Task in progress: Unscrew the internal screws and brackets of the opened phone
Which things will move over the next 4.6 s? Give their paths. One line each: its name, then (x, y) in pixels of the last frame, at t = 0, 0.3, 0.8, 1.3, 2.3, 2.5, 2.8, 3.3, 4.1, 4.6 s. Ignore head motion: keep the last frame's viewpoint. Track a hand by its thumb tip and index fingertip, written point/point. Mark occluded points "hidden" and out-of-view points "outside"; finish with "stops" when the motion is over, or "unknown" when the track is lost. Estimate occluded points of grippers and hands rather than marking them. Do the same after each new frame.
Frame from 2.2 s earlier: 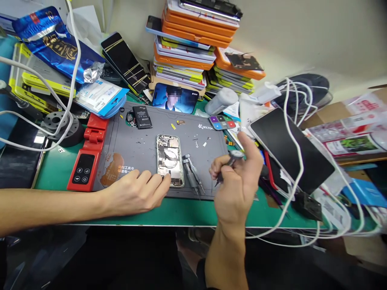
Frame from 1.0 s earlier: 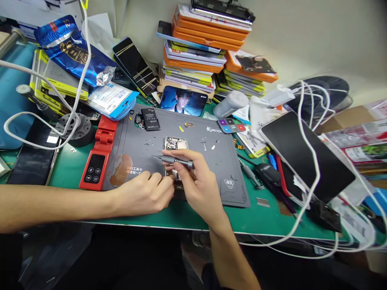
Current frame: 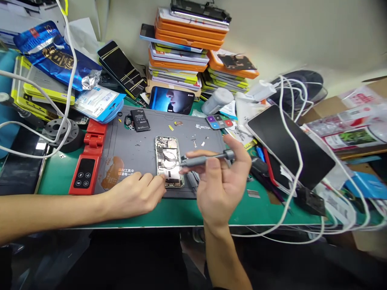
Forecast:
gray precision screwdriver: (204, 160) (206, 176) (197, 174) (200, 174) stops
left hand: (160, 188)/(160, 180) (166, 191)/(163, 177) stops
right hand: (209, 160)/(221, 141) (212, 175)/(223, 157) (199, 177)/(210, 159) (202, 177)/(215, 158) (199, 177)/(217, 159) (199, 177)/(216, 159) (199, 177)/(216, 159) (201, 176)/(217, 159) (200, 177)/(216, 159) (203, 177)/(221, 159)

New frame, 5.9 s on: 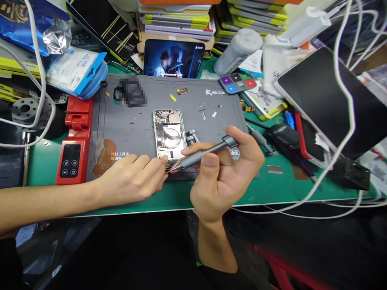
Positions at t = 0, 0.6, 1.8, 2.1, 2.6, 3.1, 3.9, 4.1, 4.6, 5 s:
gray precision screwdriver: (204, 154) (225, 153) (186, 134) (187, 134) (203, 138) (191, 141) (191, 142) (206, 139) (201, 142) (196, 143)
left hand: (166, 173)/(164, 158) (161, 172)/(165, 156) (158, 167)/(157, 150) (159, 166)/(158, 151) (158, 166)/(159, 149) (158, 166)/(157, 151) (159, 167)/(161, 151) stops
right hand: (205, 156)/(228, 131) (226, 156)/(266, 133) (179, 143)/(193, 114) (181, 144)/(201, 114) (201, 142)/(223, 114) (191, 140)/(197, 118) (194, 140)/(201, 116) (210, 139)/(223, 111) (206, 144)/(220, 117) (200, 146)/(211, 118)

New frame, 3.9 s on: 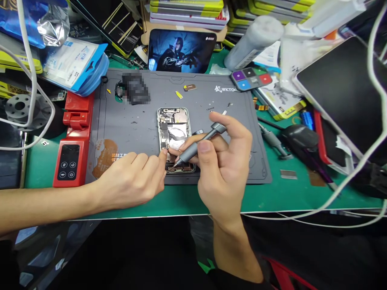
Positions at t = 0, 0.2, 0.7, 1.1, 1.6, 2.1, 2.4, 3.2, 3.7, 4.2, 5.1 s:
gray precision screwdriver: (200, 145) (217, 143) (211, 146) (206, 147) (205, 148) (205, 147) (206, 148) (207, 147) (208, 146) (216, 146) (199, 142)
right hand: (202, 144)/(212, 117) (222, 143)/(239, 112) (217, 148)/(236, 118) (211, 150)/(226, 119) (210, 152)/(225, 121) (210, 152)/(223, 122) (214, 151)/(227, 120) (212, 149)/(228, 119) (215, 149)/(229, 119) (208, 154)/(254, 123) (189, 150)/(221, 121)

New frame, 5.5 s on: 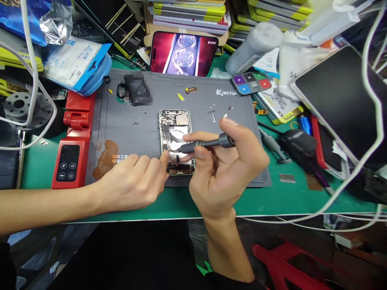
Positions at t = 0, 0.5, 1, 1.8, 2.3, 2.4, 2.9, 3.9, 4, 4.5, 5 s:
gray precision screwdriver: (204, 144) (203, 145) (204, 145) (203, 144) (220, 148) (227, 151) (213, 149) (216, 152) (216, 152) (214, 152) (211, 151)
right hand: (193, 152)/(228, 125) (194, 153)/(230, 127) (194, 152)/(226, 126) (191, 151)/(224, 127) (207, 155)/(258, 128) (218, 157)/(265, 126) (207, 153)/(239, 124) (212, 155)/(240, 126) (214, 155)/(242, 126) (209, 154)/(236, 126) (205, 156)/(228, 126)

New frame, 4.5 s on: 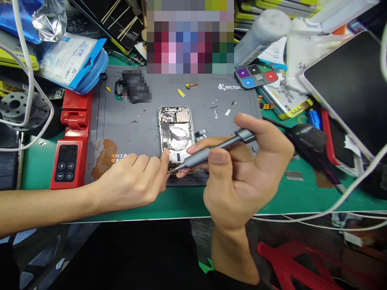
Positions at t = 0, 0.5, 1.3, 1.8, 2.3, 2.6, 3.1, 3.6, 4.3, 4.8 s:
right hand: (210, 153)/(238, 122) (205, 155)/(230, 123) (205, 157)/(231, 124) (205, 156)/(231, 123) (206, 156)/(230, 125) (211, 156)/(235, 126) (210, 153)/(237, 125) (209, 154)/(237, 124) (213, 154)/(240, 124) (205, 151)/(258, 121)

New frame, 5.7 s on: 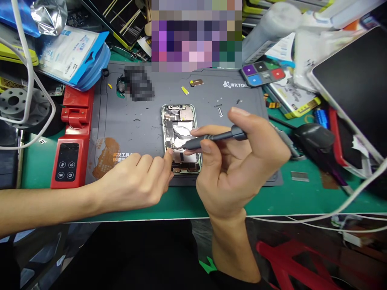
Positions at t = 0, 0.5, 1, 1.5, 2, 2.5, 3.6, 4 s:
gray precision screwdriver: (212, 139) (204, 139) (204, 137) (203, 138) (199, 134) (200, 135) (206, 134) (241, 142)
right hand: (198, 147)/(238, 115) (198, 149)/(230, 119) (203, 148)/(233, 113) (202, 146)/(227, 110) (198, 148)/(224, 105) (203, 144)/(220, 105) (195, 145)/(226, 108) (216, 152)/(294, 111)

